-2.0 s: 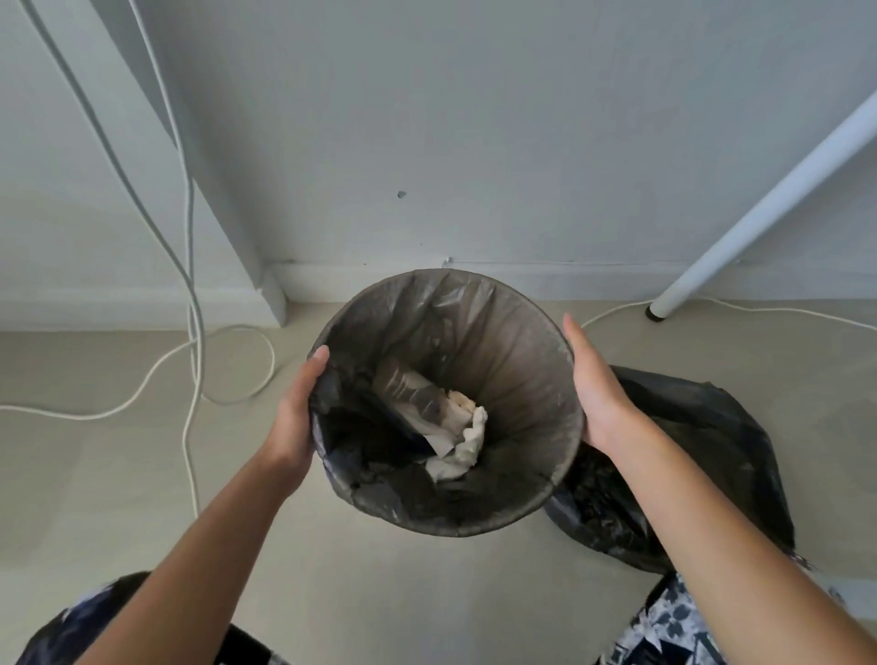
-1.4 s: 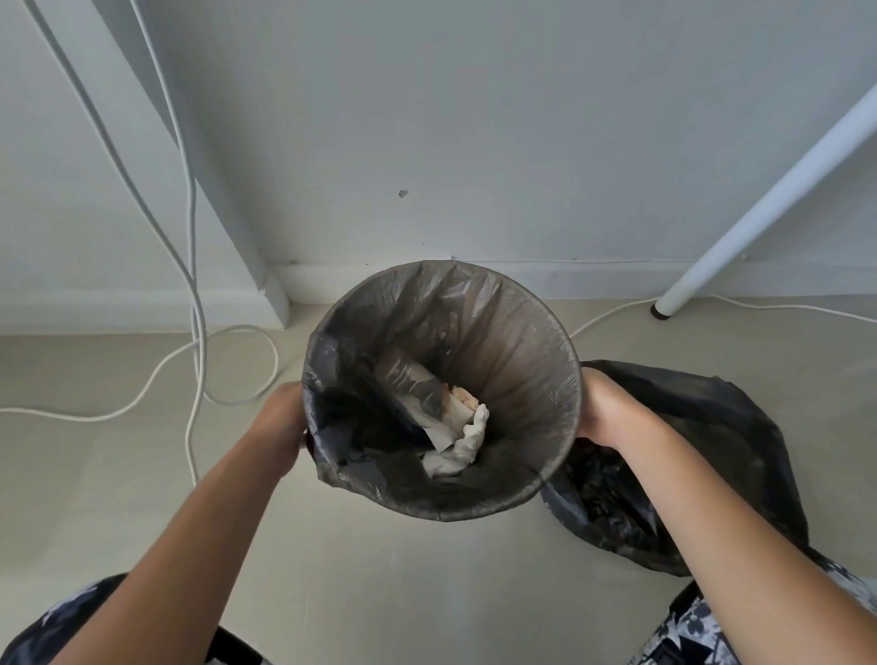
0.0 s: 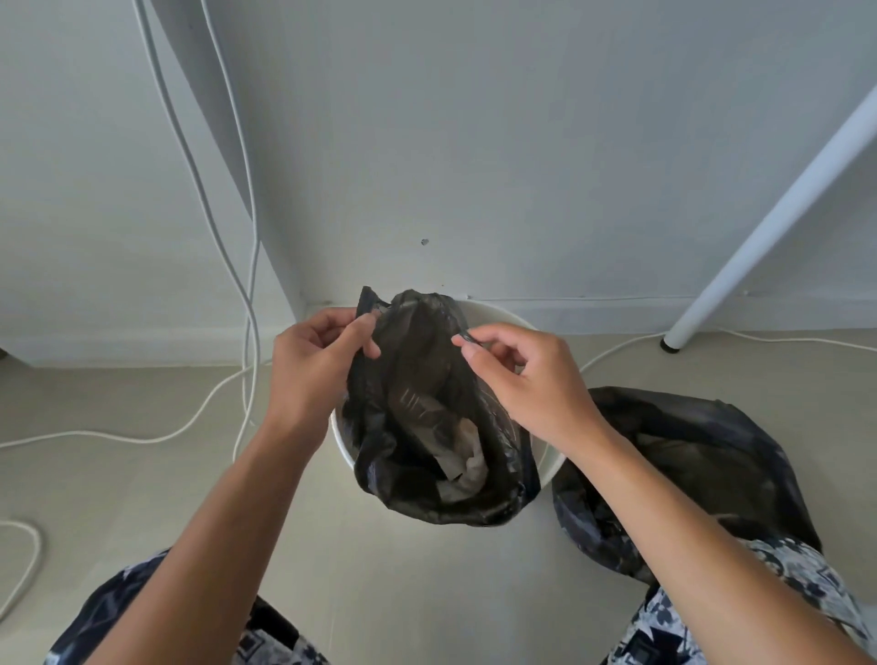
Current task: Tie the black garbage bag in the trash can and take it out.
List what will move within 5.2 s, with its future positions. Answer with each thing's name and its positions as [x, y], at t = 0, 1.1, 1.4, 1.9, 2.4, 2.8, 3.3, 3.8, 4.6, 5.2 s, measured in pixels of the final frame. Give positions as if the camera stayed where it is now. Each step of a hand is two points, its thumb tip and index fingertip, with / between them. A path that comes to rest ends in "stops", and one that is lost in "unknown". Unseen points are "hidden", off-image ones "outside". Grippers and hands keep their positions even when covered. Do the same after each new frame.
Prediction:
filled black garbage bag: [436, 414] [450, 423] [447, 427] [451, 432] [460, 439] [450, 437] [449, 443] [434, 400] [441, 422] [432, 410]
left hand: [370, 313]/[375, 329] [396, 309]/[416, 303] [412, 324]/[407, 311] [457, 343]/[454, 333] [469, 355]/[436, 328] [416, 335]/[415, 330] [427, 349]/[438, 351] [341, 324]/[356, 332] [357, 326]/[361, 342] [302, 343]/[304, 356]
right hand: [466, 344]/[453, 344] [494, 306]/[466, 307] [477, 331]/[473, 319] [455, 340]/[447, 342] [477, 327]/[469, 336] [467, 369]/[441, 363] [458, 356]/[444, 332] [534, 315]/[529, 330] [523, 312]/[507, 311] [564, 323]/[546, 320]

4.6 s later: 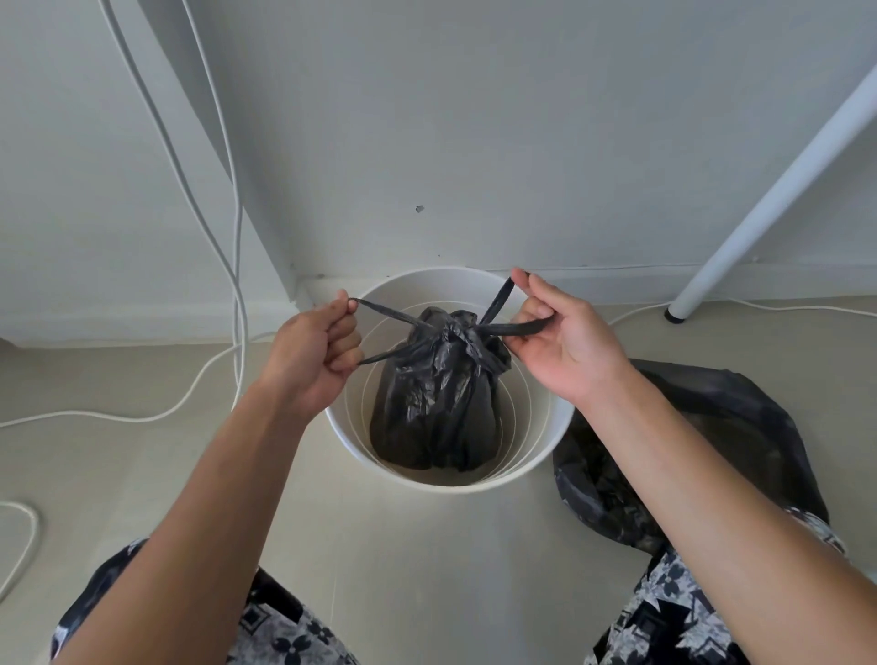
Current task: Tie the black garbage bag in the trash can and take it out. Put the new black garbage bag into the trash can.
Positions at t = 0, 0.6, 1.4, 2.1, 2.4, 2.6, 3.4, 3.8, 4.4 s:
filled black garbage bag: [438, 395] [429, 383] [428, 389] [442, 408] [456, 401] [446, 375] [165, 247] [259, 379] [277, 439]
white plastic trash can: [449, 388] [449, 388] [449, 388] [449, 388] [449, 388] [449, 388] [449, 388] [454, 382] [456, 360]
left hand: [348, 295]/[352, 312] [291, 315]/[293, 328] [356, 286]/[376, 294] [416, 317]/[406, 310] [456, 382]/[434, 332] [416, 336]/[412, 330] [15, 200]/[16, 196] [216, 335]/[218, 331] [274, 376]/[269, 340]
right hand: [525, 278]/[508, 277] [568, 290]/[549, 287] [488, 272]/[484, 266] [444, 314]/[443, 322] [440, 287]/[440, 290] [448, 290]/[444, 280] [482, 311]/[487, 287] [541, 323]/[513, 294] [550, 308]/[528, 288]

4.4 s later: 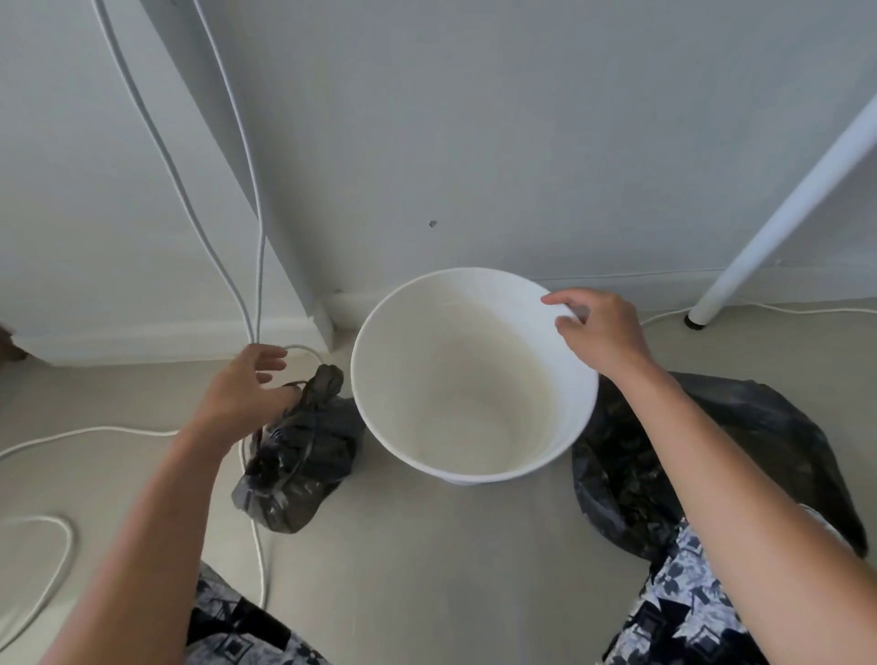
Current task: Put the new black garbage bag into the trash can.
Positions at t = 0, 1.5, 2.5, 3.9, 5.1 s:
filled black garbage bag: [299, 457] [326, 476] stops
empty black garbage bag: [733, 455] [707, 327] [477, 363] [464, 364] [477, 375]
white plastic trash can: [474, 378] [476, 406] stops
left hand: [295, 395]/[290, 358] [691, 357]/[623, 283] [363, 305]/[392, 315] [324, 300]/[332, 293] [350, 323]/[373, 326]
right hand: [567, 321]/[544, 301] [736, 248]/[722, 230] [551, 288]/[559, 253] [585, 264]/[598, 263] [578, 294]/[571, 300]

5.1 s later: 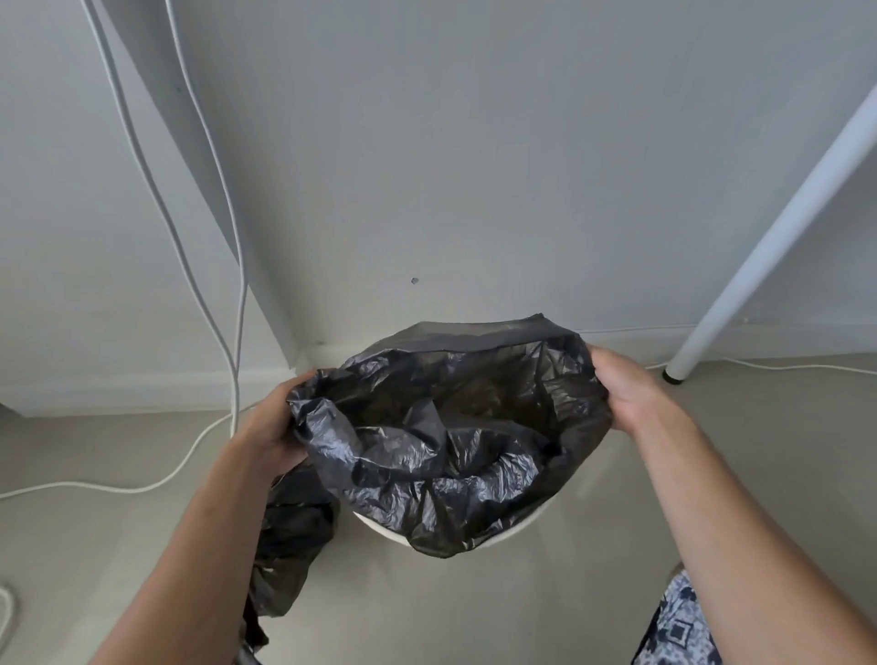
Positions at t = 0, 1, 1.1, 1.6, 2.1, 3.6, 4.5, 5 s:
empty black garbage bag: [452, 432] [445, 417] [442, 416] [444, 422] [444, 397] [437, 413] [432, 431] [433, 439]
left hand: [326, 378]/[349, 381] [318, 389]/[343, 394] [314, 393]/[339, 391] [321, 385]/[340, 395] [320, 373]/[349, 377] [309, 413]/[343, 413] [300, 454]/[346, 444] [307, 452]/[369, 456]
right hand: [550, 351]/[543, 358] [552, 359]/[538, 366] [556, 370]/[542, 375] [550, 357]/[538, 373] [549, 337]/[534, 339] [560, 375]/[547, 377] [556, 418]/[532, 415] [552, 412]/[510, 428]

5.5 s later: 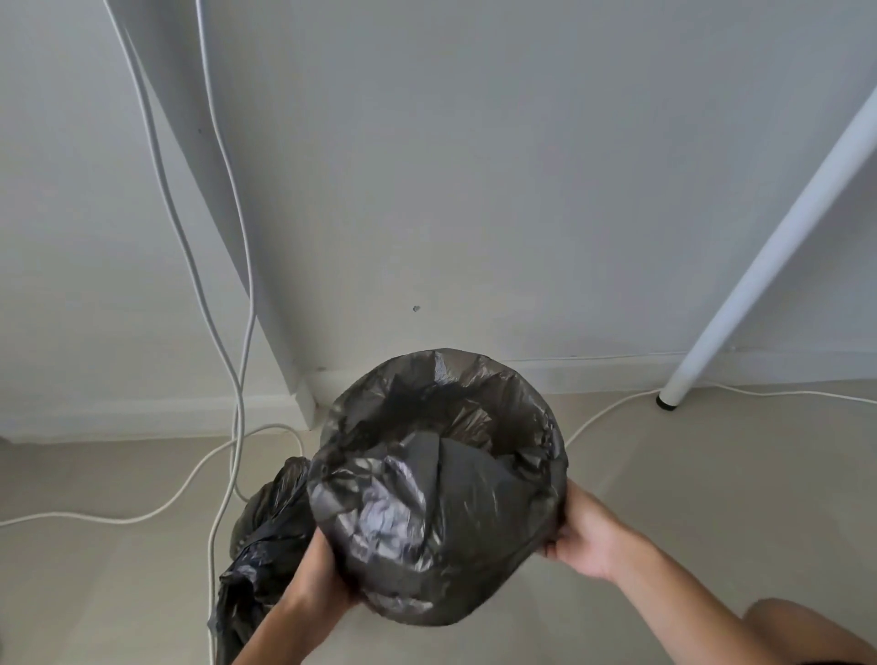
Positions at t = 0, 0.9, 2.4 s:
left hand: [335, 492]/[378, 498] [432, 511]/[430, 487] [424, 505]/[417, 491]
right hand: [538, 463]/[513, 489] [458, 537]/[443, 490] [472, 497]/[463, 483]

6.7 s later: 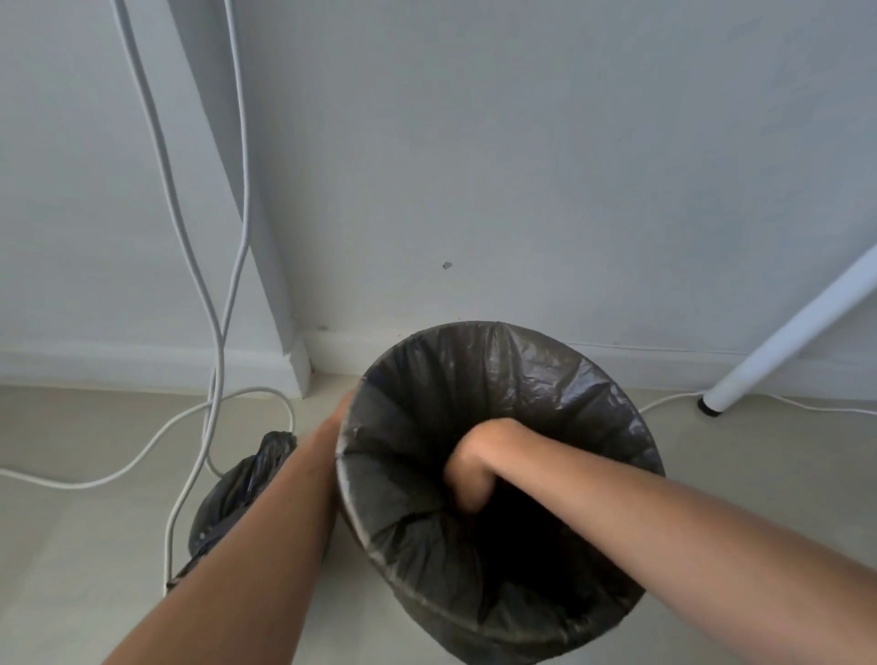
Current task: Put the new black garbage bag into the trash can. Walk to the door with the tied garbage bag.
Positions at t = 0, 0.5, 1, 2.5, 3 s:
filled black garbage bag: [236, 500] [236, 500] [236, 500] [270, 545] [254, 519]
empty black garbage bag: hidden hidden [491, 490] [525, 433] [525, 433]
white plastic trash can: hidden hidden [494, 494] [521, 458] [521, 458]

